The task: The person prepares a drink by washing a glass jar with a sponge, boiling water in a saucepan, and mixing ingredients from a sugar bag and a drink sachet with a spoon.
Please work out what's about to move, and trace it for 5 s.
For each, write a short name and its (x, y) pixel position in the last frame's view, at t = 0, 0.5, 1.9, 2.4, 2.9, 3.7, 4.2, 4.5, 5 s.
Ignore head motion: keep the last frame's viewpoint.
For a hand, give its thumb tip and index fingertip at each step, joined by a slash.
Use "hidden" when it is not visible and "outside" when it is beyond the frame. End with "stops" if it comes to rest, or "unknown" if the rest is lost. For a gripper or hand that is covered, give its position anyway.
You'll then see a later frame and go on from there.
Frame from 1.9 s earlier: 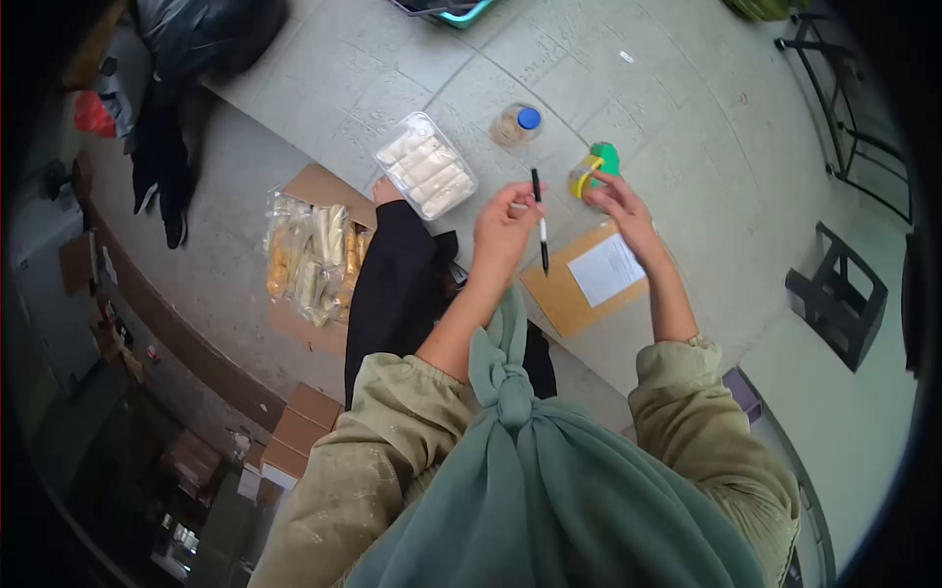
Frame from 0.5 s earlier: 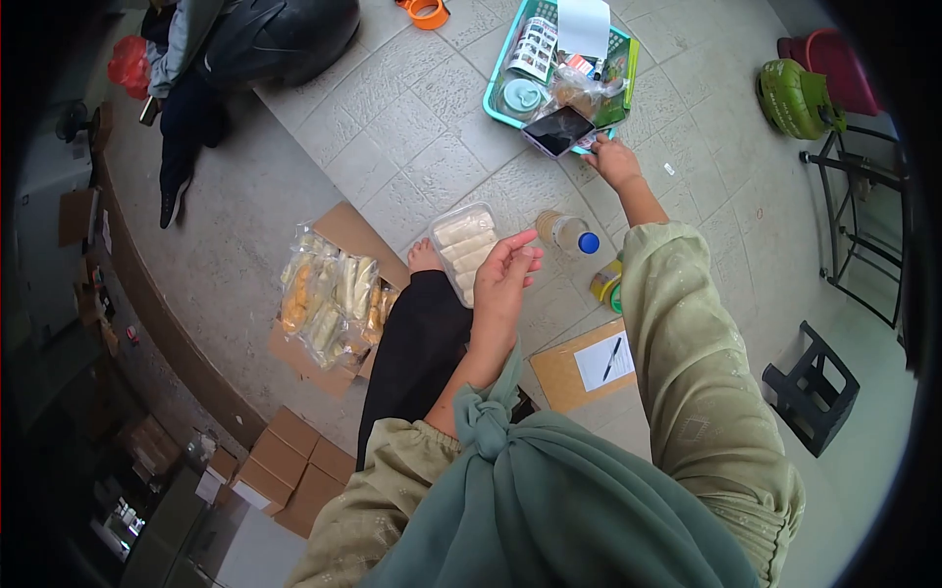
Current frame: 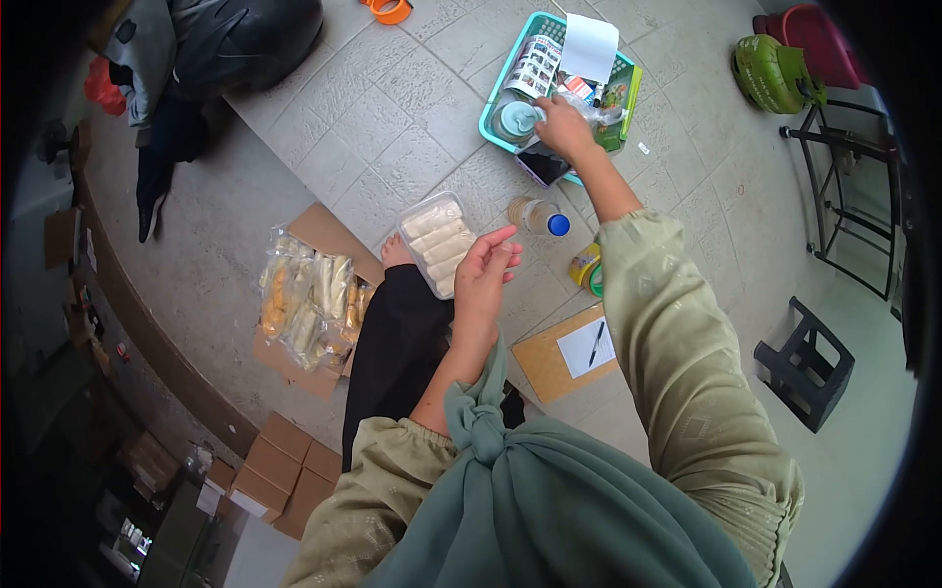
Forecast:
glass jar with light blue sleeve: (514, 122) (566, 68) (558, 257) (471, 503) outside outside outside outside outside
light blue jar lid: (518, 116) (590, 61) (566, 237) (442, 509) outside outside outside outside outside
green and blue drink sachet: hidden (520, 78) (613, 92) outside outside hidden hidden hidden hidden
left hand: (509, 245)/(517, 231) (521, 225)/(505, 195) (573, 290)/(532, 218) (492, 521)/(439, 484) outside outside outside outside outside
right hand: (543, 125)/(539, 109) (575, 81)/(579, 48) (629, 98)/(625, 81) outside outside outside (503, 578)/(499, 572) outside outside

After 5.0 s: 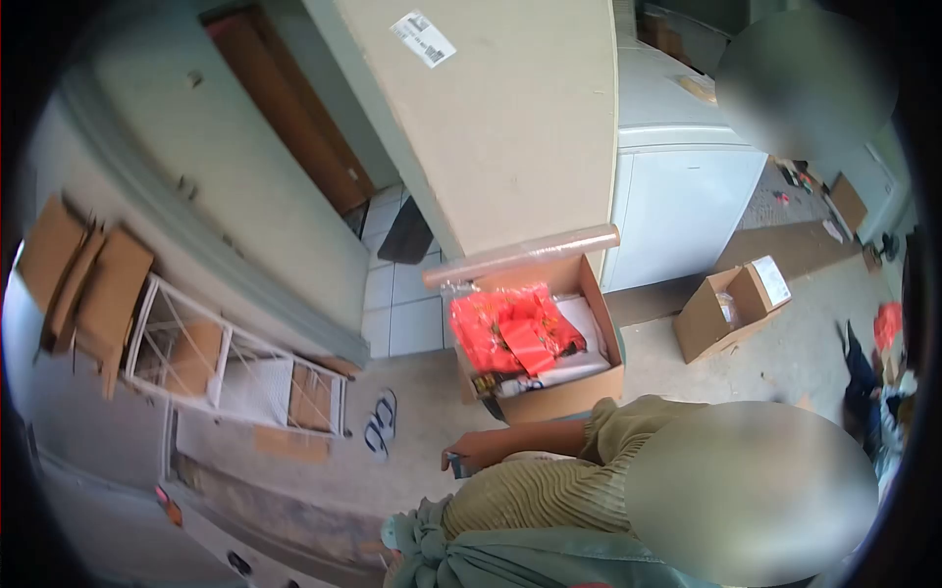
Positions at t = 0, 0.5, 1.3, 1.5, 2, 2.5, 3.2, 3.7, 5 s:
glass jar with light blue sleeve: (395, 539) (312, 407) (324, 304) (328, 281) (340, 230) (346, 171) (377, 94) (386, 72) (393, 47)
light blue jar lid: (395, 531) (315, 400) (328, 297) (332, 274) (343, 223) (347, 164) (379, 87) (386, 70) (391, 46)
green and blue drink sachet: hidden hidden (525, 108) (474, 114) hidden hidden hidden (381, 24) hidden
left hand: (370, 503)/(360, 492) (323, 363)/(321, 350) (386, 305)/(409, 279) (383, 305)/(406, 282) (341, 238)/(345, 220) (343, 178)/(349, 165) (370, 92)/(375, 93) (380, 71)/(388, 69) (391, 46)/(397, 44)
right hand: (454, 464)/(443, 468) (372, 324)/(367, 318) (500, 56)/(483, 2) (448, 87)/(448, 51) (358, 216)/(352, 214) (336, 164)/(353, 158) (373, 81)/(379, 81) (383, 22)/(382, 24) (385, 11)/(383, 13)

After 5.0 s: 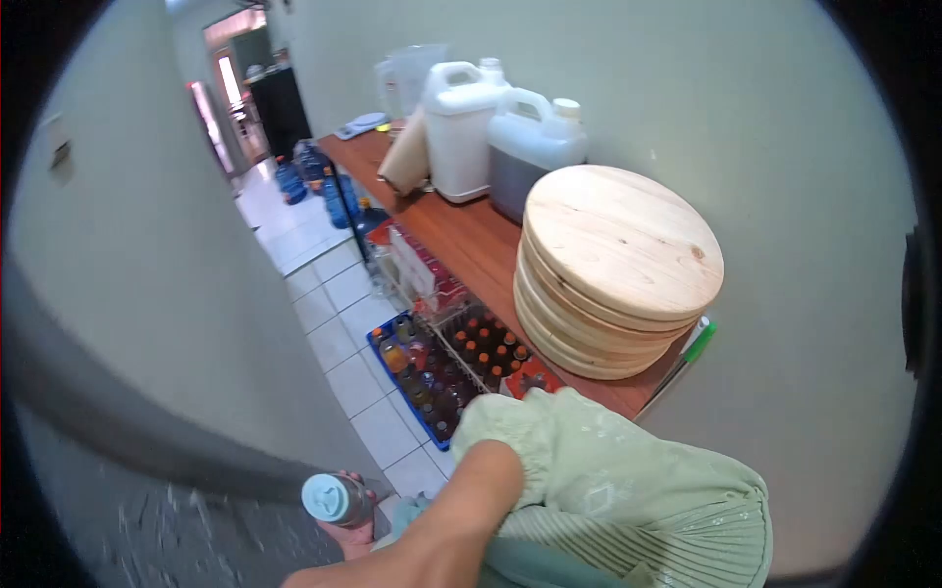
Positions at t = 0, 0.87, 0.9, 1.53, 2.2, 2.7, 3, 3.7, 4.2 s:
glass jar with light blue sleeve: (344, 503) (267, 231) (267, 225) (256, 179) (237, 183) (240, 176) (231, 159) (187, 169) (185, 169)
light blue jar lid: (325, 497) (264, 219) (266, 213) (251, 150) (241, 156) (321, 88) (271, 123) (201, 178) (198, 175)
green and blue drink sachet: hidden hidden hidden hidden hidden (316, 98) (275, 130) (227, 164) (201, 186)
left hand: (321, 488)/(340, 465) (255, 230)/(268, 220) (256, 223)/(269, 214) (246, 179)/(257, 176) (229, 184)/(238, 181) (232, 179)/(240, 176) (223, 162)/(230, 159) (188, 169)/(183, 173) (189, 169)/(183, 176)

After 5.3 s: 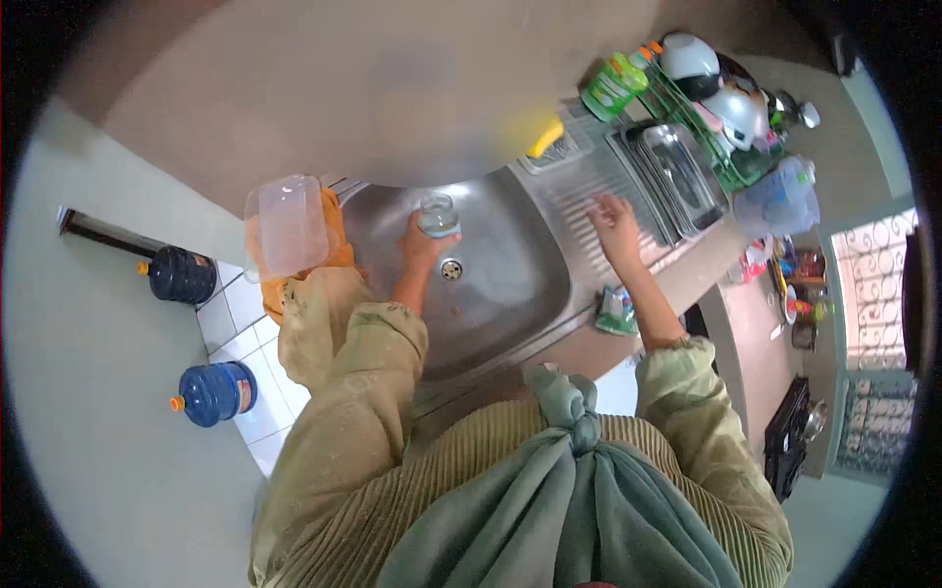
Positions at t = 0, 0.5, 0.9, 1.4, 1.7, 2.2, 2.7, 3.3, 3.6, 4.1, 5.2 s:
glass jar with light blue sleeve: (437, 218) (429, 247) stops
steel saucepan with black handle: (814, 420) (814, 420) (814, 420) (814, 420) (814, 420) (814, 420) (814, 420) (814, 420) (822, 415) (795, 349) outside
left hand: (457, 240)/(425, 214) (446, 243)/(419, 234) (481, 292)/(460, 269) (702, 400)/(704, 392) (688, 394)/(687, 387) (708, 361)/(706, 359) (727, 371)/(725, 369) (734, 392)/(730, 391) (735, 389)/(731, 388) (664, 467)/(660, 467) (544, 585)/(537, 575)
right hand: (591, 216)/(600, 201) (569, 179)/(568, 173) (672, 384)/(671, 375) (676, 464)/(674, 463) (661, 479)/(659, 477) (706, 436)/(701, 435) (727, 434)/(722, 431) (795, 443)/(793, 448) (804, 444)/(802, 447) (801, 404)/(800, 403) (559, 587)/(562, 573)

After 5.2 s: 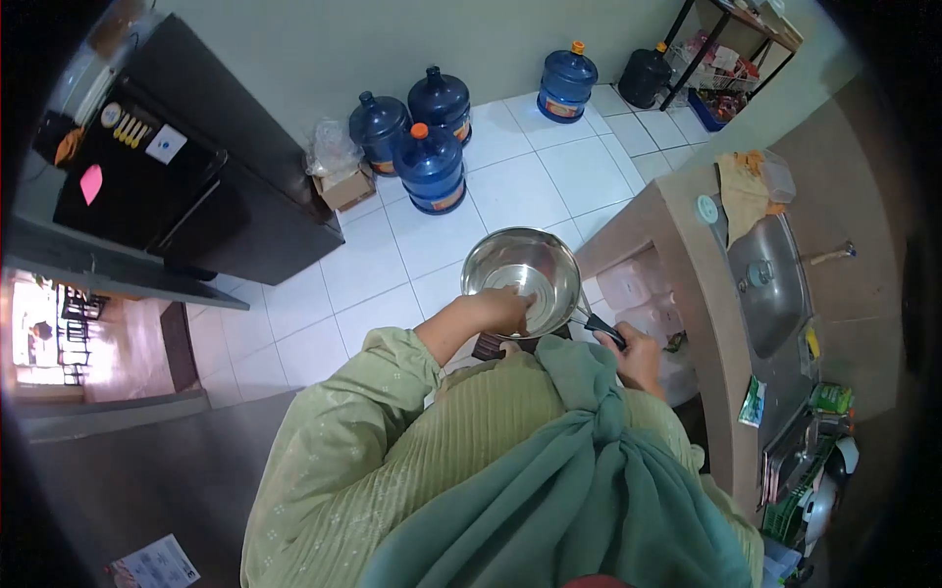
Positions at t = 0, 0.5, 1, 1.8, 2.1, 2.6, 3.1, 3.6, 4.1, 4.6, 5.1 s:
steel saucepan with black handle: (521, 282) (582, 98) (533, 69) (551, 77) (555, 86) (542, 86) (538, 81) (538, 82) (533, 72) (547, 59) (655, 26)
orange jug cap: (419, 131) (419, 131) (419, 131) hidden hidden (420, 135) (421, 129) (422, 128) (437, 123) (470, 39) (670, 122)
left hand: (516, 333)/(532, 326) (496, 179)/(508, 173) (439, 90)/(437, 88) (464, 68)/(459, 58) (444, 68)/(435, 59) (431, 123)/(416, 132) (429, 124)/(419, 130) (423, 128)/(417, 125) (439, 121)/(430, 121) (470, 36)/(468, 41) (654, 113)/(664, 112)
right hand: (598, 333)/(615, 338) (630, 138)/(640, 152) (553, 74)/(552, 76) (559, 69)/(559, 72) (562, 77)/(562, 79) (555, 78)/(554, 81) (550, 73)/(550, 76) (549, 74)/(549, 76) (545, 70)/(546, 72) (554, 60)/(553, 63) (645, 54)/(636, 53)

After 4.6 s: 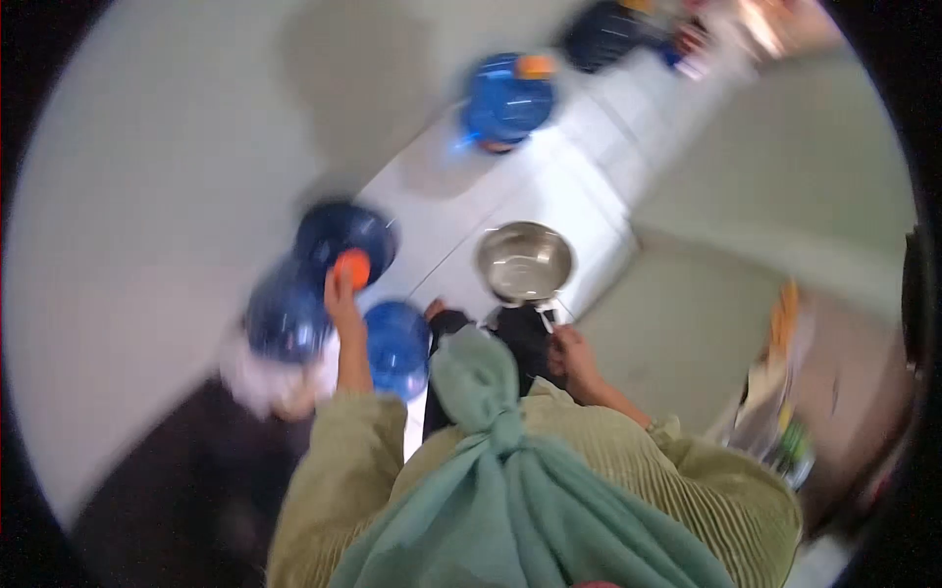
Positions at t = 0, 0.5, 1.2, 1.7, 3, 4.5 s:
steel saucepan with black handle: (524, 263) (774, 371) (753, 417) (518, 350) (528, 224) (532, 217)
bright blue water jug: (395, 348) (395, 348) (395, 348) (395, 354) (440, 277) (468, 264)
orange jug cap: (352, 269) (712, 413) (726, 424) (726, 424) hidden hidden
left hand: (348, 269)/(348, 263) (697, 419)/(710, 414) (673, 430)/(683, 422) (401, 408)/(375, 396) (501, 252)/(493, 236) (520, 240)/(511, 223)
right hand: (555, 324)/(554, 338) (723, 464)/(712, 460) (709, 493)/(702, 487) (556, 398)/(556, 403) (563, 260)/(570, 261) (533, 253)/(537, 253)

